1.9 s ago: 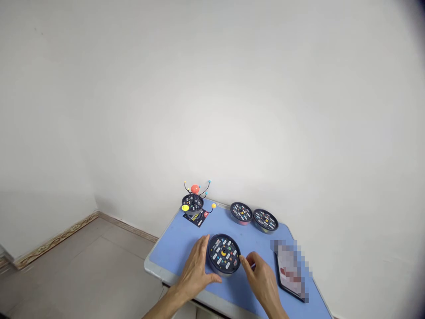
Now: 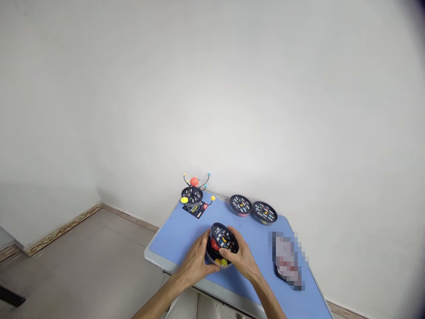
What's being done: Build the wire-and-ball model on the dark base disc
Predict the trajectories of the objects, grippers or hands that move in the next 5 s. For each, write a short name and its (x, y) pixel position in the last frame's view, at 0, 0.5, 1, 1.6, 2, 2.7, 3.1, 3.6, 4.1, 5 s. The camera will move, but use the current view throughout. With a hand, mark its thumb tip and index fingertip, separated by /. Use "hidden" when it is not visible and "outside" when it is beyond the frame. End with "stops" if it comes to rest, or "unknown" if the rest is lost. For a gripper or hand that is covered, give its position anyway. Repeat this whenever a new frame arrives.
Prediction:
dark printed base disc (tub lid): (224, 238) (229, 233) (236, 245) (235, 254) (234, 255) (234, 258) (235, 256) (234, 251) stops
clear round tub of balls and wires: (219, 254) (215, 251) (204, 249) (203, 250) (202, 250) (198, 249) (198, 248) (197, 248) (198, 248) (200, 245)
left hand: (216, 269)/(212, 228) (208, 271)/(205, 232) (193, 270)/(194, 232) (194, 270)/(194, 233) (192, 270)/(194, 245) (189, 268)/(191, 247) (189, 268)/(191, 246) (188, 268)/(191, 247) (189, 267)/(191, 243) (194, 260)/(191, 228)
right hand: (221, 247)/(226, 227) (226, 240)/(230, 224) (233, 254)/(239, 233) (231, 268)/(238, 244) (231, 269)/(239, 243) (233, 272)/(239, 245) (233, 269)/(238, 243) (233, 270)/(238, 243) (230, 267)/(236, 242) (201, 235)/(202, 234)

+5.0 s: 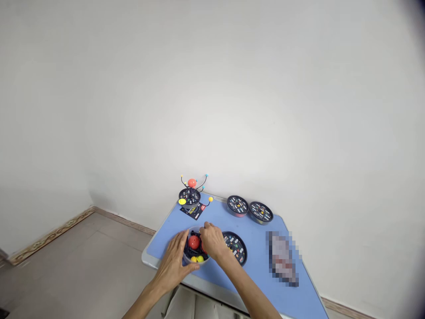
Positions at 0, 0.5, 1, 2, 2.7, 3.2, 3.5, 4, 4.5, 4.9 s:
short black center post: hidden hidden hidden hidden hidden hidden hidden (211, 236) (240, 263) (232, 271)
right hand: (199, 237)/(200, 235) (196, 237)/(199, 235) (212, 226)/(212, 232) (207, 232)/(200, 234) (204, 234)/(201, 239) (189, 252)/(187, 254) (195, 239)/(190, 245) (212, 236)/(209, 243) (243, 254)/(240, 258) (234, 271)/(231, 270)

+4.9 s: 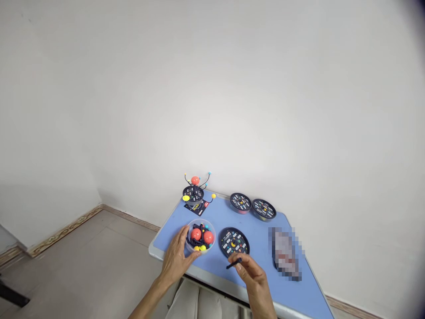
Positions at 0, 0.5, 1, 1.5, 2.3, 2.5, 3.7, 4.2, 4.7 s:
short black center post: (234, 263) (229, 262) (252, 264) (258, 250) (241, 237) (238, 235) (240, 240) stops
left hand: (195, 248)/(189, 225) (195, 248)/(189, 225) (194, 248)/(189, 226) (194, 247)/(189, 225) (232, 282)/(228, 253) (237, 270)/(229, 243) (237, 264)/(227, 237) stops
right hand: (236, 263)/(233, 263) (231, 263)/(227, 263) (252, 254)/(254, 249) (254, 249)/(252, 246) (235, 237)/(235, 240) (235, 237)/(234, 240) (235, 240)/(235, 248) (234, 242)/(236, 250) (235, 243)/(234, 246)

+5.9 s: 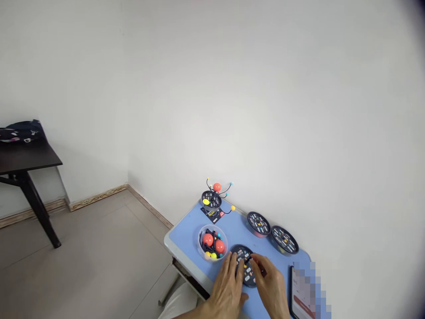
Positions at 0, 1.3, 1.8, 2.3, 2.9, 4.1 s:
left hand: (244, 293)/(242, 260) (204, 254)/(202, 226) stops
right hand: (252, 258)/(248, 259) (211, 236)/(207, 237) (216, 235)/(211, 237) (209, 243)/(206, 246) (214, 242)/(209, 245) (219, 231)/(218, 235)

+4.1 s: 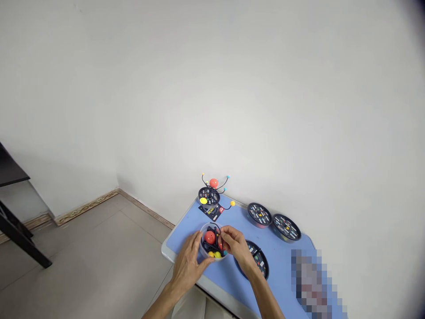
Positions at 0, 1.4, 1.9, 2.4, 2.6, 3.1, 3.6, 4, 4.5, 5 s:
curved black wire arm: (218, 232) hidden hidden (265, 310) (266, 310) (259, 294) (251, 306) outside (273, 309) (275, 310)
straight black connector rod: hidden hidden hidden hidden (234, 242) (245, 252) (249, 259) (243, 259) (244, 292) (254, 301)
left hand: (207, 255)/(203, 231) (204, 242)/(205, 254) (206, 243)/(208, 251) (218, 236)/(218, 240) (231, 247)/(229, 246) (252, 266)/(249, 257) (254, 267)/(250, 270) (246, 270)/(246, 267) (240, 294)/(241, 291) (254, 308)/(252, 285)

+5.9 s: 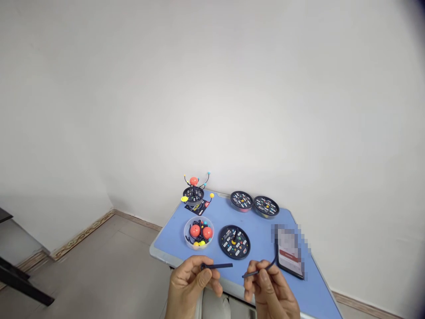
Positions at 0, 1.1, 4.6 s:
straight black connector rod: (218, 266) (223, 271) (229, 273)
left hand: (212, 267)/(213, 264) (218, 268)/(218, 267) (223, 273)/(227, 276)
right hand: (263, 270)/(260, 267) (258, 270)/(257, 269) (252, 265)/(247, 267)

